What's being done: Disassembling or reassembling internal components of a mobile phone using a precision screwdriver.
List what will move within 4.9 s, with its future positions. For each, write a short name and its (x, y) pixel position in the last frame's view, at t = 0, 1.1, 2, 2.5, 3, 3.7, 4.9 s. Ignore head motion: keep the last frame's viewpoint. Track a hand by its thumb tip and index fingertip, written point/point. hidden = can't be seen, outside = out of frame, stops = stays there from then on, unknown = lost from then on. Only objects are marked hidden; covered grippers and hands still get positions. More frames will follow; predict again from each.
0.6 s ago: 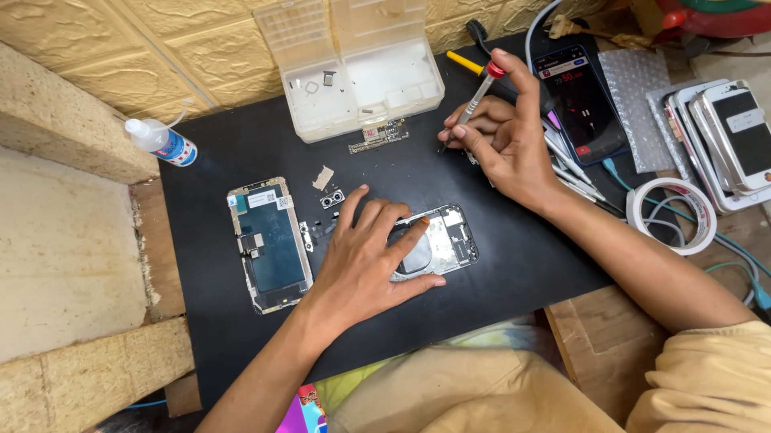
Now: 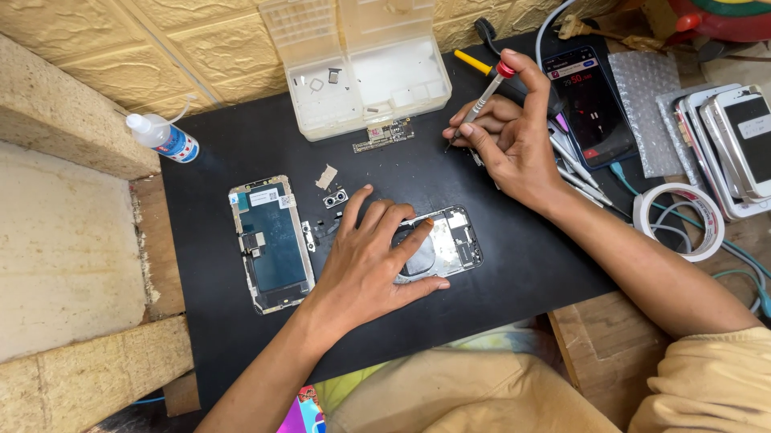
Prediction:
precision screwdriver with red cap: (481, 102) (488, 104) (503, 169) (485, 188) (483, 192) (487, 188) (483, 196)
right hand: (464, 127)/(505, 59) (469, 130)/(517, 58) (484, 194)/(526, 136) (480, 207)/(500, 163) (476, 207)/(496, 167) (472, 199)/(500, 164) (469, 204)/(491, 177)

